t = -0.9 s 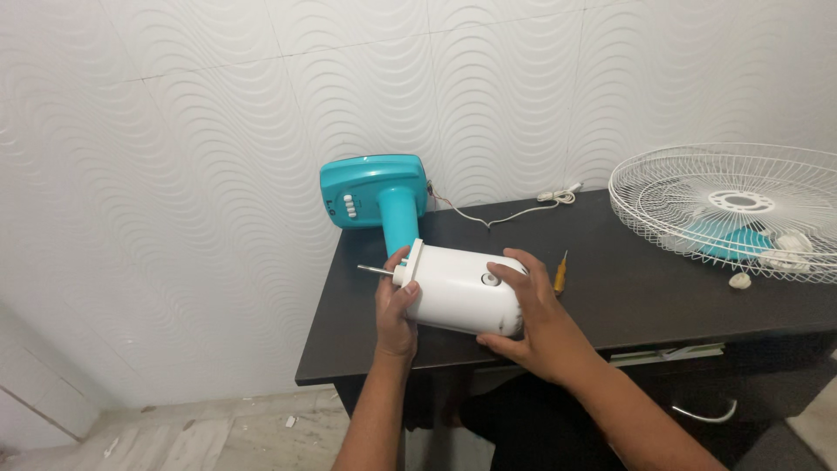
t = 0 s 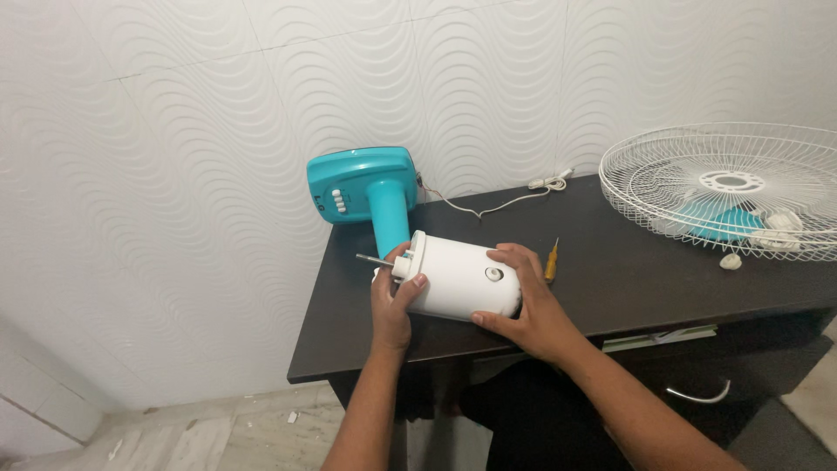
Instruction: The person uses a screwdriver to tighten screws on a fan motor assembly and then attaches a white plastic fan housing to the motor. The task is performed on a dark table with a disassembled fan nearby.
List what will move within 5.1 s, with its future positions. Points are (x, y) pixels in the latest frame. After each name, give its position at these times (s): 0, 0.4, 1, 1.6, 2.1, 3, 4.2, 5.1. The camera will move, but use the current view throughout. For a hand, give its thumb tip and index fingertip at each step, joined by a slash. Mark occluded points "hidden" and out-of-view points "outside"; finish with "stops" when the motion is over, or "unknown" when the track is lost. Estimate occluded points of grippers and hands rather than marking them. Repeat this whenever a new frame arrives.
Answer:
white fan motor housing: (460, 279) (461, 284) (468, 274) (477, 265) (501, 261) (499, 277) (489, 287) (478, 287)
teal fan base with stand: (378, 196) (378, 196) (378, 196) (382, 204) (391, 204) (387, 214) (384, 215) (380, 214)
left hand: (420, 280)/(411, 246) (419, 282)/(409, 247) (464, 300)/(404, 244) (478, 302)/(477, 198) (512, 305)/(451, 197) (471, 310)/(452, 235) (466, 298)/(440, 238) (433, 282)/(426, 240)
right hand: (474, 319)/(492, 253) (473, 318)/(498, 252) (496, 284)/(509, 250) (511, 288)/(497, 262) (544, 261)/(514, 255) (538, 268)/(511, 264) (495, 310)/(474, 227) (459, 286)/(449, 231)

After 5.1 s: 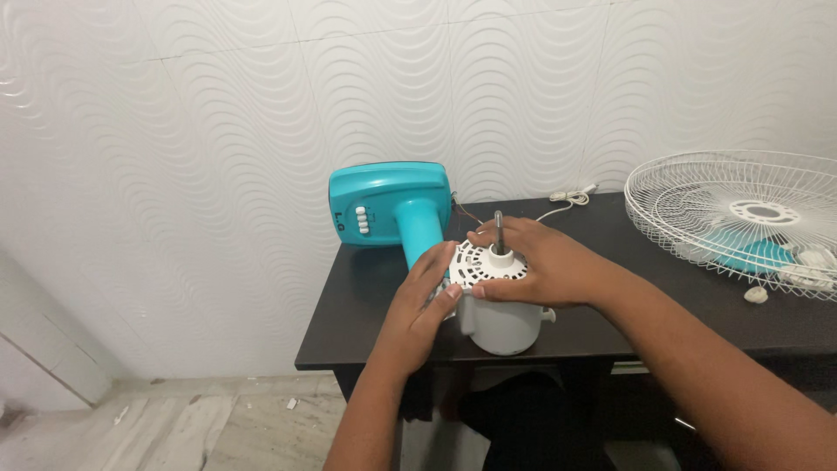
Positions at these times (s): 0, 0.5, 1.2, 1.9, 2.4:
white fan motor housing: (498, 297) (496, 302) (503, 311) (490, 282) (487, 277)
left hand: (455, 287)/(451, 246) (452, 321)/(440, 263) (448, 301)/(460, 290) (469, 315)/(462, 298) (464, 319)/(457, 292)
right hand: (480, 294)/(474, 239) (480, 307)/(513, 228) (514, 313)/(521, 264) (514, 303)/(521, 262) (526, 319)/(529, 308)

